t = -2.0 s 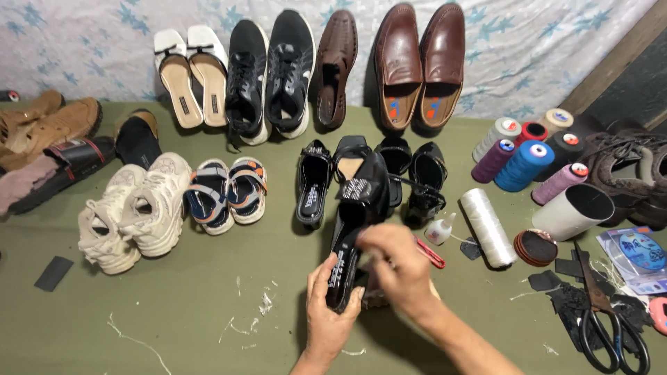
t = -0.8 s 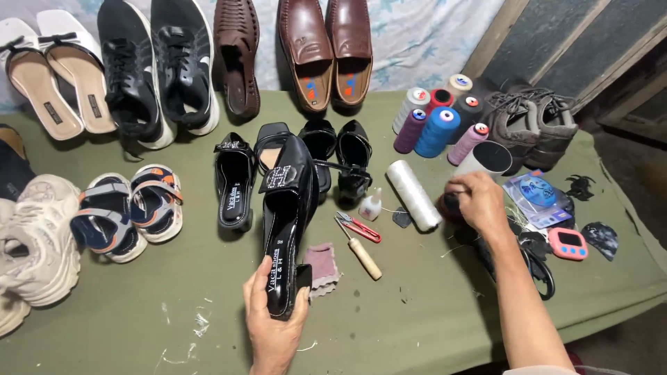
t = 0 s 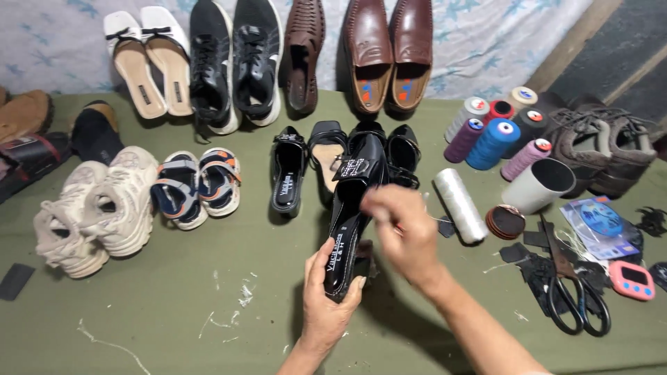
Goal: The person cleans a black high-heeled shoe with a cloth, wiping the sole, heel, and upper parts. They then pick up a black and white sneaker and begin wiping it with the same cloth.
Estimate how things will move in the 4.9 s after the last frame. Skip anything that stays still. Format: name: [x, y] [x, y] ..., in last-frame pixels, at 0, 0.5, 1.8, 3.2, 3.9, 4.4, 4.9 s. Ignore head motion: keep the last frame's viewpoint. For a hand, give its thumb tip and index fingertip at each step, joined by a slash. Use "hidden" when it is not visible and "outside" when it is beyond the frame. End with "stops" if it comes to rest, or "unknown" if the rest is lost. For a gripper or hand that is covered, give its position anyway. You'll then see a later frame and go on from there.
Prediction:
black patent heeled mule with silver buckle: [351, 208] [348, 203] [354, 226] [371, 240] [407, 198] [404, 202] [374, 208]
small stained pink wiping cloth: [375, 210] [356, 253] [416, 161] [500, 211] [365, 230] [361, 245] [352, 254]
left hand: [358, 279]/[328, 240] [352, 273]/[324, 232] [329, 297]/[318, 259] [330, 298]/[342, 274] [349, 272]/[366, 263] [343, 287]/[362, 267] [337, 268]/[344, 257]
right hand: [379, 211]/[370, 202] [357, 251]/[347, 244] [417, 172]/[414, 155] [508, 210]/[504, 204] [383, 229]/[369, 218] [375, 230]/[366, 226] [359, 260]/[349, 248]

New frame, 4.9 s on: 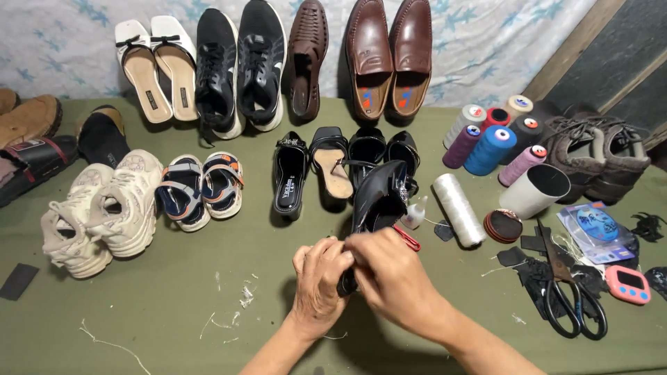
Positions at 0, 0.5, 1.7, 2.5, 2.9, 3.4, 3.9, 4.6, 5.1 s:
black patent heeled mule with silver buckle: [373, 208] [364, 206] [342, 180] [353, 185] [335, 174] [308, 183] [317, 170] [318, 186] [332, 192]
small stained pink wiping cloth: [352, 252] [338, 287] [380, 222] [352, 251] [358, 236] [353, 246] [324, 269] [500, 222] [370, 215]
left hand: [337, 268]/[344, 256] [342, 261]/[318, 241] [335, 232]/[298, 206] [325, 239]/[312, 220] [309, 231]/[296, 216] [303, 231]/[326, 214] [296, 230]/[346, 219] [305, 247]/[333, 235] [312, 243]/[344, 239]
right hand: [358, 258]/[349, 246] [347, 284]/[332, 267] [382, 235]/[389, 205] [365, 250]/[352, 245] [368, 240]/[355, 231] [355, 262]/[364, 245] [338, 278]/[326, 270] [507, 226]/[502, 219] [381, 222]/[376, 205]

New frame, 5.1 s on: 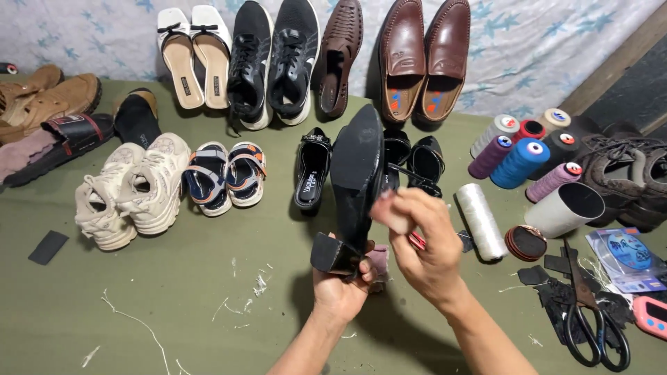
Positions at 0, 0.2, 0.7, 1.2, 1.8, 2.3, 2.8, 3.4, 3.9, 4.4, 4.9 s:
black patent heeled mule with silver buckle: [352, 187] [352, 187] [353, 192] [364, 207] [372, 212] [359, 209] [354, 199] [372, 201] [359, 189] [341, 189] [350, 194]
small stained pink wiping cloth: [391, 213] [362, 229] [360, 257] [407, 155] [436, 151] [420, 159] [364, 235] [402, 228] [380, 215] [336, 295] [347, 263]
left hand: [328, 236]/[360, 235] [328, 243]/[355, 240] [323, 244]/[350, 245] [330, 247]/[354, 255] [336, 249]/[352, 257] [333, 248]/[355, 258] [331, 241]/[352, 250] [332, 238]/[353, 230] [331, 245]/[352, 235] [310, 231]/[350, 234] [318, 239]/[350, 236]
right hand: [402, 222]/[399, 203] [380, 236]/[364, 226] [370, 253]/[357, 247] [415, 165]/[408, 140] [436, 167]/[441, 141] [419, 167]/[419, 150] [374, 243]/[363, 233] [411, 231]/[403, 209] [386, 226]/[384, 202] [350, 292]/[334, 284] [361, 255]/[346, 252]

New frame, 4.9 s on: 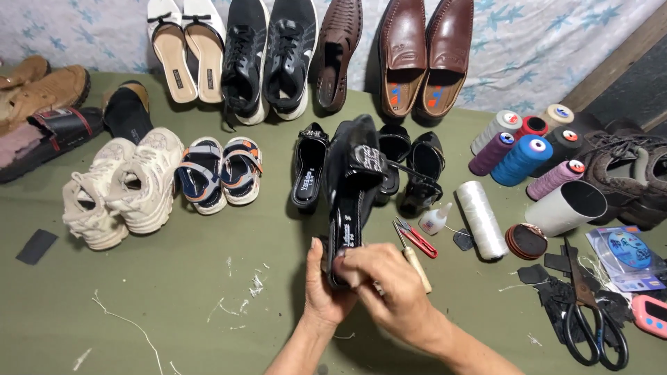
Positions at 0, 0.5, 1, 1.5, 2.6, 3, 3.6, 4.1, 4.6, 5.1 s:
black patent heeled mule with silver buckle: [350, 194] [357, 203] [356, 201] [336, 186] [326, 196] [329, 195] [353, 209] [365, 211] [356, 206] [351, 192]
small stained pink wiping cloth: [348, 269] [354, 247] [358, 229] [345, 249] [365, 241] [405, 224] [520, 237] [388, 219] [379, 223] [366, 248]
left hand: [317, 240]/[350, 237] [333, 251]/[365, 247] [321, 249]/[353, 239] [309, 233]/[343, 231] [299, 222]/[341, 224] [299, 233]/[336, 227] [317, 245]/[348, 241] [348, 259]/[350, 257] [338, 250]/[344, 244] [344, 250]/[341, 235]
right hand: [362, 260]/[348, 257] [378, 193]/[364, 188] [364, 238]/[356, 220] [359, 258]/[344, 242] [373, 258]/[365, 251] [420, 236]/[405, 229] [530, 235]/[524, 229] [407, 235]/[392, 219] [391, 233]/[377, 222] [376, 259]/[365, 247]

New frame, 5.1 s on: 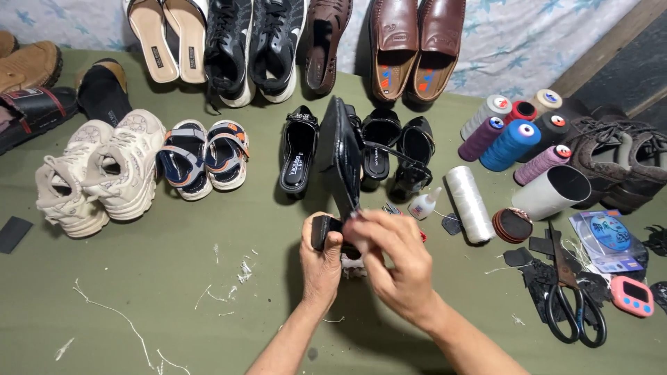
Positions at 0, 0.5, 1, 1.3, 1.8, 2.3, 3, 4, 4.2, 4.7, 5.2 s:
black patent heeled mule with silver buckle: [342, 177] [330, 171] [326, 177] [330, 178] [360, 197] [356, 207] [363, 219] [367, 231] [357, 225] [369, 225] [354, 223]
small stained pink wiping cloth: [357, 233] [363, 235] [359, 212] [341, 255] [376, 222] [368, 227] [408, 147] [398, 166] [415, 168] [474, 185] [510, 216]
left hand: [335, 236]/[332, 221] [300, 219]/[328, 209] [295, 219]/[333, 217] [299, 223]/[337, 221] [327, 251]/[362, 241] [363, 256]/[352, 211] [350, 250]/[338, 227] [354, 247]/[364, 235] [345, 243]/[355, 235] [353, 240]/[361, 223] [342, 235]/[353, 228]
right hand: [367, 244]/[357, 231] [373, 251]/[363, 234] [372, 222]/[359, 205] [350, 260]/[338, 251] [381, 230]/[381, 204] [375, 234]/[377, 213] [419, 160]/[406, 146] [416, 174]/[399, 164] [430, 179]/[409, 170] [481, 190]/[468, 183] [519, 214]/[513, 208]

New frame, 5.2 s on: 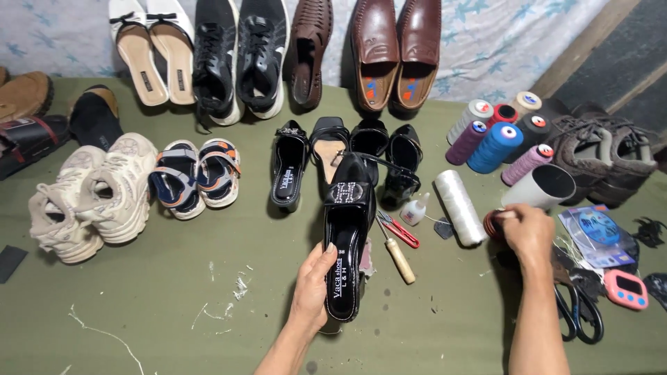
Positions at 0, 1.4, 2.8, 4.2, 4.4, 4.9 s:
black patent heeled mule with silver buckle: [346, 234] [327, 216] [297, 193] [300, 187] [309, 185] [311, 183]
small stained pink wiping cloth: [500, 218] [332, 267] [345, 265] [375, 222] [356, 230] [374, 210]
left hand: [335, 247]/[345, 239] [315, 241]/[305, 219] [285, 208]/[300, 202] [294, 203]/[312, 201] [300, 202]/[323, 204] [302, 200]/[318, 205]
right hand: [508, 215]/[502, 210] [347, 262]/[330, 255] [363, 277]/[342, 269] [387, 236]/[376, 220] [370, 241]/[360, 225] [384, 221]/[373, 206]

